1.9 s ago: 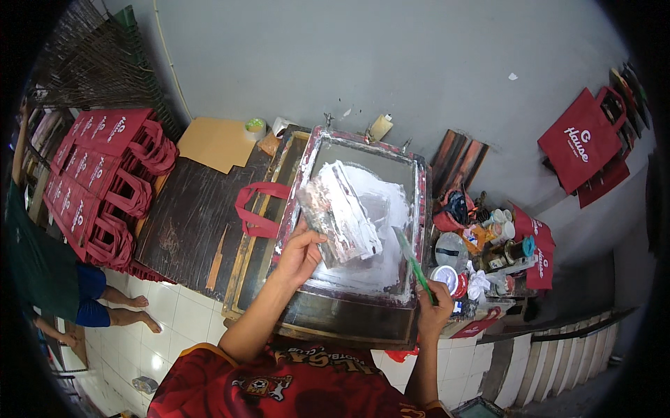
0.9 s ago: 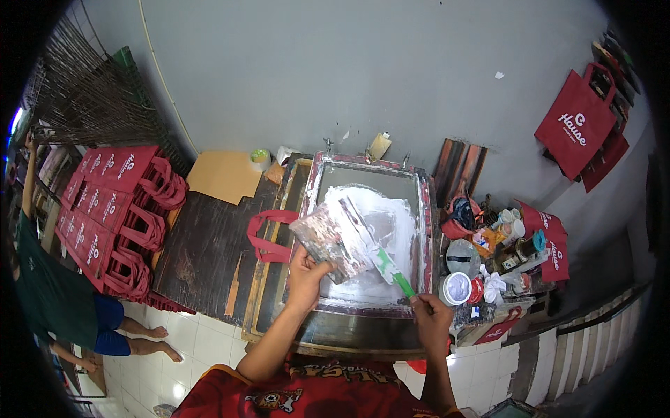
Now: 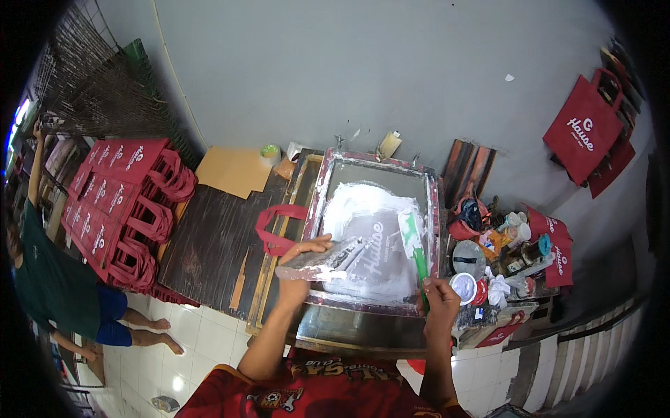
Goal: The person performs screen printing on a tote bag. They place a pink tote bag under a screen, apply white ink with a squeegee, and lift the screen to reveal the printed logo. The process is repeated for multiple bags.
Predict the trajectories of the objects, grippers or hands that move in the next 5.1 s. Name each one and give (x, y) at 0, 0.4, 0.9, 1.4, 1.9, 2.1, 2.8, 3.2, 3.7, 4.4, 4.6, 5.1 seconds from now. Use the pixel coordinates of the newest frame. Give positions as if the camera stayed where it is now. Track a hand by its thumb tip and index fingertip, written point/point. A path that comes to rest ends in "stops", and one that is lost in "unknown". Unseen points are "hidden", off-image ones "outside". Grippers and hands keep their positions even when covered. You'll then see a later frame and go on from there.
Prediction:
ink-stained wooden squeegee: (322, 261) (328, 271) (330, 262) (338, 262) (346, 242) (344, 241) (353, 242) (355, 245) (334, 248) (333, 236) (333, 236) (326, 232)
green plastic spatula: (416, 248) (393, 255) (384, 276) (414, 277) (400, 235) (392, 224) (408, 236) (407, 251) (421, 260) (399, 259) (386, 257) (387, 264)
left hand: (328, 263)/(322, 250) (324, 276)/(326, 260) (331, 273)/(330, 252) (333, 265)/(332, 246) (331, 253)/(330, 236) (331, 253)/(331, 235) (334, 252)/(336, 235) (336, 259)/(339, 242) (332, 263)/(330, 245) (333, 258)/(331, 242) (338, 260)/(334, 242) (334, 256)/(327, 240)
right hand: (425, 283)/(421, 282) (415, 280)/(411, 287) (414, 292)/(412, 298) (431, 293)/(430, 303) (425, 277)/(420, 270) (426, 276)/(423, 272) (434, 277)/(432, 273) (429, 285)/(428, 280) (431, 287)/(425, 287) (402, 285)/(393, 282) (388, 285)/(384, 281) (396, 300)/(392, 301)

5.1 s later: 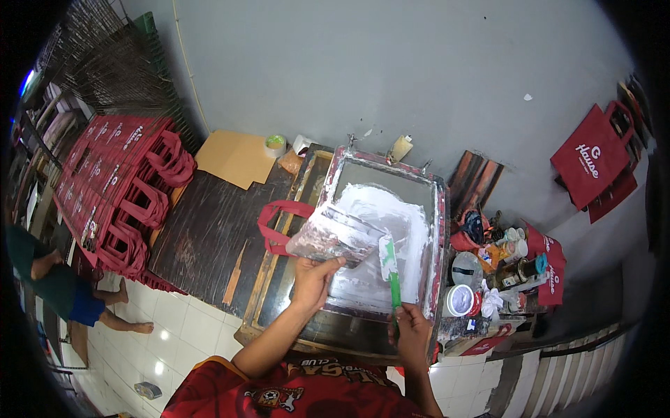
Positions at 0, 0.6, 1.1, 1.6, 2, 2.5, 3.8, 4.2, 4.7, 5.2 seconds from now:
ink-stained wooden squeegee: (335, 235) (338, 251) (337, 232) (355, 253) (350, 252) (340, 246) (329, 241) (328, 251) (313, 252) (319, 253)
green plastic spatula: (393, 272) (375, 274) (398, 269) (394, 279) (405, 287) (398, 285) (473, 318) (475, 277) (428, 209) (431, 258)
left hand: (341, 260)/(335, 243) (345, 264)/(340, 242) (341, 257)/(333, 240) (333, 254)/(354, 241) (329, 254)/(352, 241) (335, 267)/(337, 237) (320, 261)/(318, 239) (319, 266)/(319, 245) (306, 267)/(303, 249) (313, 268)/(311, 247)
right hand: (399, 309)/(394, 309) (378, 304)/(373, 308) (402, 307)/(398, 305) (390, 300)/(397, 288) (410, 306)/(413, 296) (420, 314)/(415, 311) (475, 344)/(480, 336) (482, 306)/(486, 297) (447, 206)/(448, 205) (447, 254)/(448, 250)

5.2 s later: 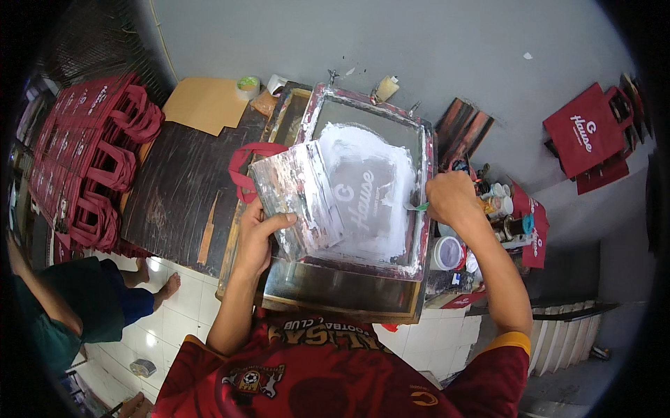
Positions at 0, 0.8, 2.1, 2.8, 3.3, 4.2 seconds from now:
ink-stained wooden squeegee: (297, 200) (294, 199) (289, 203) (299, 204) (337, 199) (330, 209)
green plastic spatula: (420, 207) (428, 214) (399, 195) (414, 207) (410, 229) (399, 234)
left hand: (291, 218)/(288, 194) (288, 215)/(286, 192) (283, 218)/(280, 197) (291, 217)/(293, 196) (313, 211)/(328, 198) (324, 232)/(324, 208)
right hand: (438, 203)/(438, 199) (448, 229)/(450, 224) (417, 187)/(416, 186) (452, 210)/(446, 202) (433, 252)/(433, 242) (419, 258)/(414, 254)

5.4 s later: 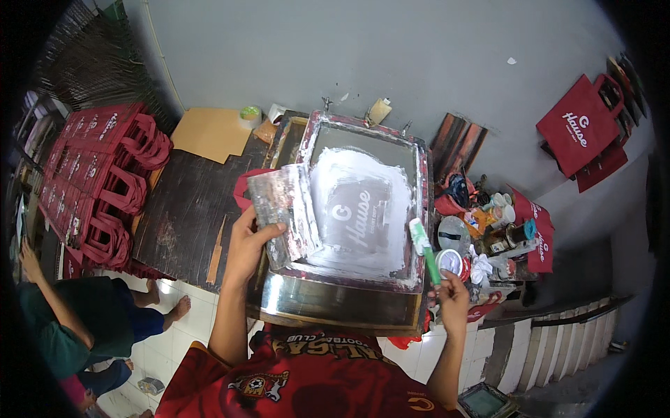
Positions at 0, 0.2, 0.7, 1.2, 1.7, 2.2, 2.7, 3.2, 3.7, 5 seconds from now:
ink-stained wooden squeegee: (285, 214) (312, 201) (347, 222) (375, 226) (362, 176) (357, 220) (345, 272) (380, 261) (450, 44) (403, 208)
green plastic spatula: (426, 252) (419, 247) (457, 281) stops
red-framed printing screen: (359, 199) (359, 199) (359, 199) (359, 199) (359, 199) (359, 199) (359, 199) (365, 191) (389, 96) (369, 183)
dark pink tote bag: (246, 186) (246, 186) (246, 186) (246, 186) (246, 186) (246, 186) (246, 186) (246, 186) (342, 211) (195, 185)
left hand: (284, 227)/(280, 204) (299, 221)/(294, 195) (329, 237)/(337, 210) (359, 230)/(370, 215) (347, 178)/(352, 166) (342, 222)/(343, 212) (323, 287)/(327, 254) (305, 275)/(258, 236) (297, 216)/(264, 181) (331, 257)/(338, 244)
right hand: (439, 287)/(442, 273) (429, 285)/(431, 270) (468, 297)/(466, 292) (384, 237)/(386, 216) (374, 189)/(386, 179) (370, 231)/(380, 223) (370, 285)/(371, 269) (401, 272)/(409, 250) (464, 71)/(485, 68) (425, 225)/(443, 215)

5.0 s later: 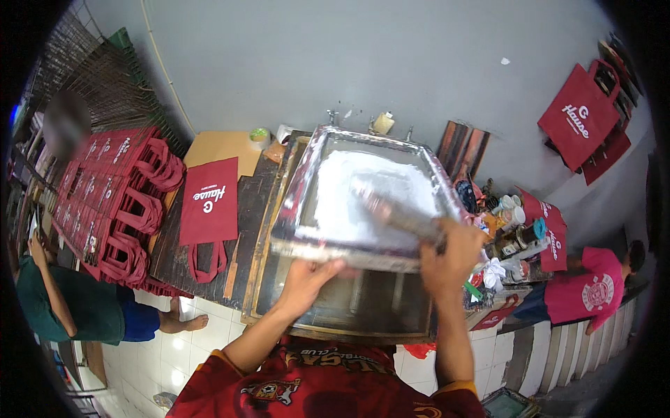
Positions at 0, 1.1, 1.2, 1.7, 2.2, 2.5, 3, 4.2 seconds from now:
ink-stained wooden squeegee: (403, 216) (420, 242) stops
green plastic spatula: (472, 289) (466, 278) (477, 276) (479, 262) (333, 249) (315, 257) stops
red-framed printing screen: (372, 195) (362, 216) stops
left hand: (338, 267)/(344, 256) (266, 281)/(272, 294) (267, 281)/(272, 294) (272, 283)/(277, 294) (270, 282)/(277, 293) (261, 260)/(269, 270) (330, 122)/(323, 114) (335, 106)/(321, 122)
right hand: (426, 231)/(442, 220) (480, 286)/(482, 284) (495, 284)/(496, 282) (517, 290)/(517, 285) (347, 289)/(345, 281) (399, 285)/(398, 283) (441, 301)/(452, 296) (439, 302)/(447, 299)

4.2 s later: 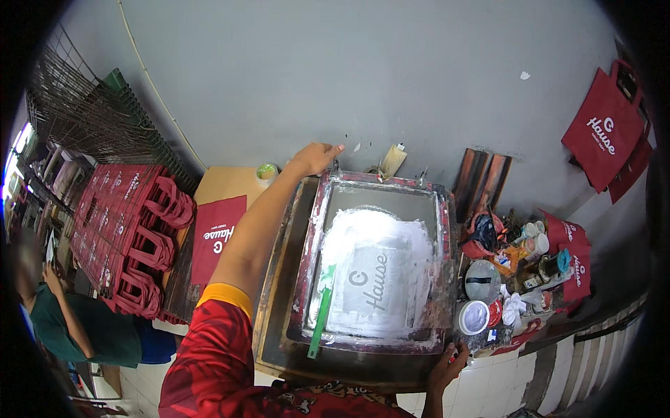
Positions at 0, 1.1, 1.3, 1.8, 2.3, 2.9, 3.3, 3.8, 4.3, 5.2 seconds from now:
metal clamp wing screw: (423, 173) (423, 173) (423, 173) (423, 173) (423, 173) (423, 173) (423, 173) (423, 173) (417, 173) (407, 173)
left hand: (343, 142)/(331, 159) (351, 146)/(337, 150) (375, 164)/(372, 148) (382, 170)/(381, 165) (384, 169)/(367, 166) (391, 146)/(375, 160) (392, 153)/(376, 151) (427, 178)/(429, 170) (423, 175)/(417, 170) (411, 168)/(403, 172)
right hand: (453, 347)/(462, 343) (453, 347)/(460, 342) (452, 345)/(458, 341) (448, 348)/(456, 344) (447, 350)/(453, 345) (450, 348)/(456, 344) (449, 347)/(454, 343) (447, 350)/(455, 345) (440, 351)/(451, 343) (473, 351)/(472, 346)

